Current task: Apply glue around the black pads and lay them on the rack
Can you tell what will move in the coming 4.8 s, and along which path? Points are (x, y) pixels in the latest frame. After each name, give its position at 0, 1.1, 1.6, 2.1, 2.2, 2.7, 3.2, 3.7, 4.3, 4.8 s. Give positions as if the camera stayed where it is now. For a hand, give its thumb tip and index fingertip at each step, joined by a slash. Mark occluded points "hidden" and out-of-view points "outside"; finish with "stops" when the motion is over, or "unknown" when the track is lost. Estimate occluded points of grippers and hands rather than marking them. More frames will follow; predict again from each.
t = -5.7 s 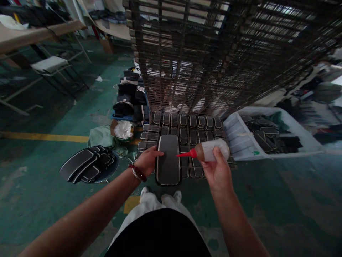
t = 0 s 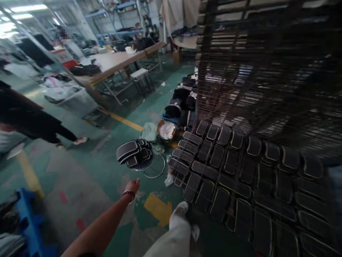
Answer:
glue bottle with red nozzle: hidden hidden hidden (261, 207) (294, 212) hidden hidden hidden hidden hidden
black pad with white edging: (127, 149) (121, 144) (102, 136) (135, 186) (140, 206) outside hidden hidden outside hidden
left hand: (144, 180)/(141, 183) (122, 154)/(123, 141) (106, 135)/(107, 133) (142, 180)/(152, 170) (147, 192)/(160, 182) (155, 225)/(175, 219) (146, 230)/(167, 225) (145, 223)/(164, 217) (150, 206)/(166, 193) (147, 232)/(167, 229)

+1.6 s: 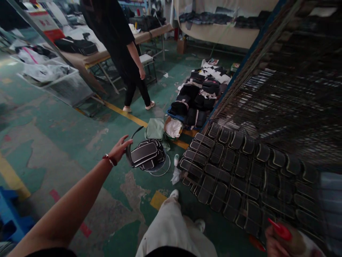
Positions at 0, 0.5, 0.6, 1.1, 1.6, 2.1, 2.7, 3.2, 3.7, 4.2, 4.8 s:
black pad with white edging: (134, 142) (255, 234) outside hidden hidden hidden hidden hidden hidden outside outside
left hand: (133, 140)/(130, 136) (223, 210)/(227, 196) (252, 234)/(261, 220) outside outside outside outside/(308, 250) outside outside/(313, 255) (298, 251)/(303, 232) outside/(310, 236)

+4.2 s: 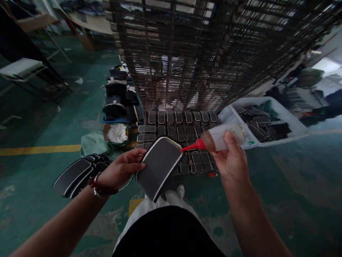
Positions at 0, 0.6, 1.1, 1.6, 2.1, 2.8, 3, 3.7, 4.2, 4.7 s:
glue bottle with red nozzle: (221, 138) (217, 140) (213, 149) (209, 158) (208, 154) (207, 152) (211, 155) (217, 154) (206, 163) (196, 165)
black pad with white edging: (159, 167) (161, 168) (159, 172) (158, 170) (158, 165) (158, 162) (159, 160) (161, 155) (159, 152) (151, 142)
left hand: (146, 166)/(149, 154) (152, 163)/(153, 153) (157, 160)/(157, 151) (155, 155)/(158, 150) (152, 152)/(155, 147) (152, 149)/(156, 144) (150, 148)/(156, 143) (147, 153)/(151, 146) (145, 153)/(148, 145) (142, 148)/(141, 143)
right hand: (227, 132)/(223, 132) (222, 134)/(219, 135) (216, 145)/(214, 145) (211, 159)/(211, 146) (211, 156)/(212, 143) (211, 151)/(212, 137) (215, 156)/(217, 141) (225, 154)/(225, 142) (212, 163)/(215, 151) (203, 161)/(194, 158)

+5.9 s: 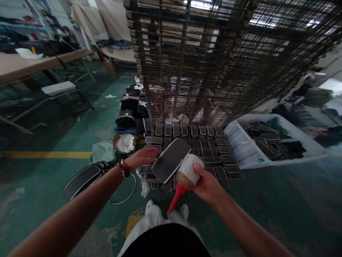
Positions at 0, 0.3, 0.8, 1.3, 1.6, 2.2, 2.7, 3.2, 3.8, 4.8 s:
glue bottle with red nozzle: (188, 174) (195, 168) (221, 142) (219, 148) (223, 154) (220, 148) (222, 151) (224, 152) (221, 159) (214, 172)
black pad with white edging: (171, 160) (168, 156) (171, 179) (168, 180) (166, 177) (169, 183) (166, 171) (169, 173) (169, 178) (165, 172)
left hand: (157, 161)/(158, 154) (163, 163)/(166, 156) (156, 186)/(166, 179) (153, 187)/(163, 181) (153, 185)/(162, 179) (155, 189)/(165, 182) (156, 178)/(163, 172) (161, 179)/(168, 170) (164, 177)/(171, 166) (164, 162)/(169, 157)
right hand: (193, 165)/(188, 161) (201, 159)/(197, 155) (225, 137)/(223, 137) (223, 144)/(223, 141) (228, 148)/(225, 145) (225, 143)/(224, 141) (228, 145)/(227, 144) (228, 146)/(228, 146) (226, 154)/(225, 153) (216, 176)/(218, 158)

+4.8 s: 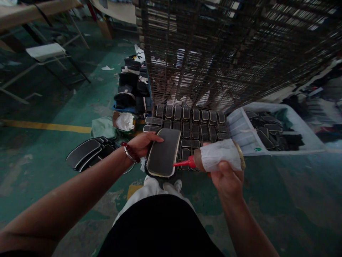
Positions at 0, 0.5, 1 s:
glue bottle with red nozzle: (217, 156) (212, 155) (200, 144)
right hand: (220, 160)/(224, 142) (215, 157)/(218, 142) (207, 136)/(205, 135)

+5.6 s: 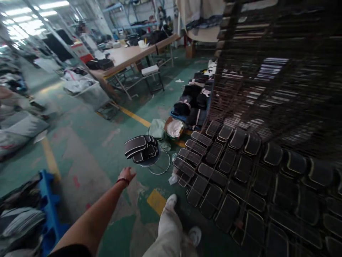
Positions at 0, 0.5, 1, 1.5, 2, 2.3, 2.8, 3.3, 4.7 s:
black pad with white edging: (135, 144) (135, 142) (120, 128) (127, 210) hidden hidden hidden hidden outside
left hand: (137, 174)/(135, 169) (134, 151)/(136, 139) (123, 134)/(124, 128) (138, 191)/(152, 187) outside outside outside (144, 241)/(163, 248) (158, 221)/(174, 214)

